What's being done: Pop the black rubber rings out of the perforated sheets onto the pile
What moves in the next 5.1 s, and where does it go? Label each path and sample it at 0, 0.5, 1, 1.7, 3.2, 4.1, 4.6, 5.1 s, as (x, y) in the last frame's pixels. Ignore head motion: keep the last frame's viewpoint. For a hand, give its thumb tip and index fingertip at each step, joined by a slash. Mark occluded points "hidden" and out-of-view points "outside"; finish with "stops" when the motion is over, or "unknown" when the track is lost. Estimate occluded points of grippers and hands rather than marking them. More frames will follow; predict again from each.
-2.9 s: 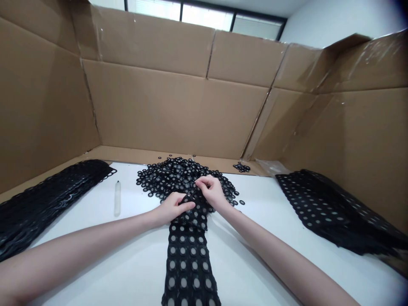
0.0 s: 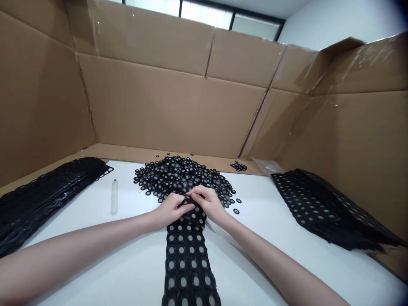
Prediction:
left hand: (195, 205)/(181, 211) (196, 207)/(182, 213) (195, 203)/(187, 209) (197, 203)/(192, 204) (196, 204)/(196, 200) (197, 208)/(191, 212) (197, 210)/(197, 210) (196, 211)/(199, 206)
right hand: (192, 192)/(188, 198) (192, 192)/(193, 202) (196, 183)/(194, 189) (196, 180)/(193, 186) (194, 194)/(192, 191) (191, 195)/(195, 202) (198, 188)/(197, 194) (218, 165)/(213, 171)

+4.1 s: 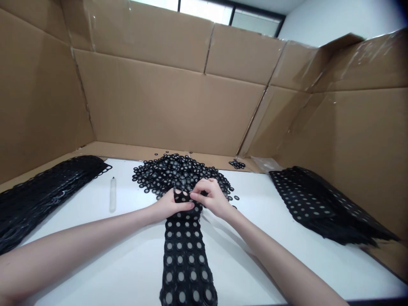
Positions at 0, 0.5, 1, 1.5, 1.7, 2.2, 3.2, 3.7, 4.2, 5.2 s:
left hand: (195, 205)/(190, 209) (195, 207)/(195, 208) (194, 209)/(197, 204) (191, 195)/(190, 188) (191, 198)/(191, 192) (192, 199)/(194, 194) (193, 201)/(181, 208) (194, 202)/(187, 210) (194, 213)/(197, 203) (194, 202)/(190, 203)
right hand: (189, 193)/(193, 199) (196, 185)/(195, 191) (216, 163)/(211, 169) (200, 179)/(197, 174) (196, 183)/(193, 186) (202, 175)/(197, 166) (190, 189)/(184, 193) (192, 185)/(189, 193) (201, 177)/(198, 178) (192, 196)/(192, 194)

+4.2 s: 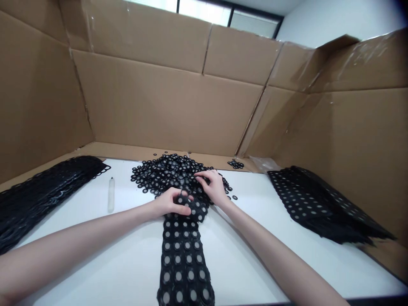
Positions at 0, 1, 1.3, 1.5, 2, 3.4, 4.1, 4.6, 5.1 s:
left hand: (193, 212)/(196, 203) (192, 202)/(189, 203) (193, 206)/(192, 206) (193, 206)/(195, 203) (192, 204)/(194, 198) (192, 205)/(181, 212) (192, 218)/(192, 207) (192, 200)/(189, 200) (191, 204)/(185, 199)
right hand: (200, 177)/(197, 178) (190, 196)/(191, 194) (192, 190)/(196, 201) (197, 185)/(197, 194) (203, 171)/(199, 171) (189, 187)/(191, 199) (196, 178)/(193, 177) (192, 191)/(189, 187) (188, 193)/(189, 200)

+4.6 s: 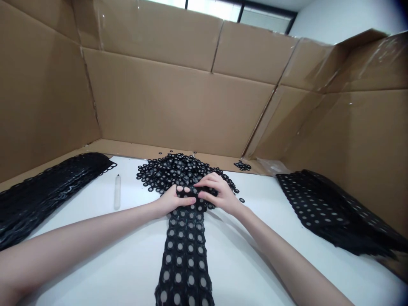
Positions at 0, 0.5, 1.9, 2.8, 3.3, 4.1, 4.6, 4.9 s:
black perforated rubber sheet: (186, 246) (184, 247) (181, 245) (181, 246) (185, 241) (184, 246) (183, 243) (180, 239)
left hand: (198, 201)/(194, 200) (196, 205)/(190, 200) (195, 202)/(194, 197) (197, 204)/(197, 199) (196, 204)/(196, 201) (196, 205)/(182, 210) (197, 203)/(191, 209) (197, 202)/(195, 205)
right hand: (198, 192)/(195, 187) (193, 194)/(194, 201) (200, 195)/(199, 192) (201, 174)/(194, 170) (195, 187)/(193, 185) (194, 192)/(190, 198) (201, 181)/(198, 185) (200, 178)/(197, 181)

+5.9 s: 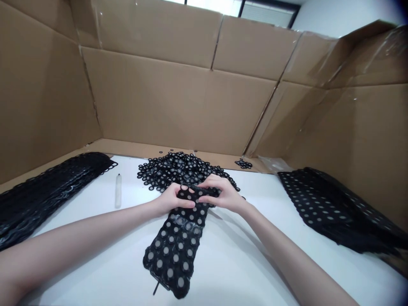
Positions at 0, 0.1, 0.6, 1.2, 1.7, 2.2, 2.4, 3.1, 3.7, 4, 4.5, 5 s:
black perforated rubber sheet: (179, 237) (178, 237) (179, 233) (179, 234) (179, 233) (180, 232) (180, 232) (185, 229) (185, 231) (185, 231) (185, 229) (183, 235)
left hand: (195, 207)/(196, 200) (196, 210)/(197, 202) (197, 200)/(195, 198) (198, 205)/(193, 200) (197, 205)/(198, 197) (197, 201)/(199, 193) (196, 200)/(199, 192) (196, 199)/(192, 203) (197, 202)/(182, 207) (198, 202)/(194, 208) (197, 200)/(192, 205) (201, 213)/(199, 204)
right hand: (199, 202)/(198, 191) (197, 202)/(196, 191) (196, 195)/(195, 188) (198, 191)/(197, 198) (204, 181)/(201, 188) (206, 173)/(200, 166) (206, 176)/(199, 173) (195, 192)/(190, 190) (194, 190)/(193, 199) (198, 183)/(196, 192) (202, 179)/(197, 182) (195, 182)/(190, 186)

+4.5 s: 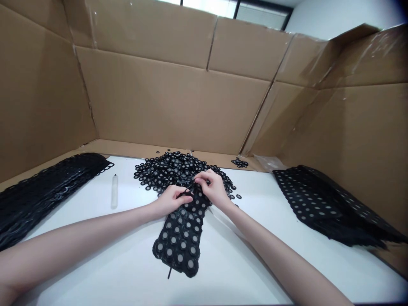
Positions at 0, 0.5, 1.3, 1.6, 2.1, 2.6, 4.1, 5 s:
black perforated rubber sheet: (182, 229) (180, 234) (177, 230) (176, 229) (177, 231) (176, 231) (189, 221) (183, 228)
left hand: (194, 199)/(189, 205) (198, 212)/(195, 203) (195, 201)/(187, 196) (195, 203)/(186, 201) (195, 204)/(186, 206) (194, 211)/(191, 203) (193, 201)/(191, 200) (195, 204)/(181, 208)
right hand: (198, 178)/(194, 182) (191, 181)/(187, 185) (201, 179)/(194, 177) (190, 197)/(187, 190) (193, 191)/(189, 196) (215, 170)/(212, 179) (205, 176)/(202, 177) (188, 194)/(192, 201)

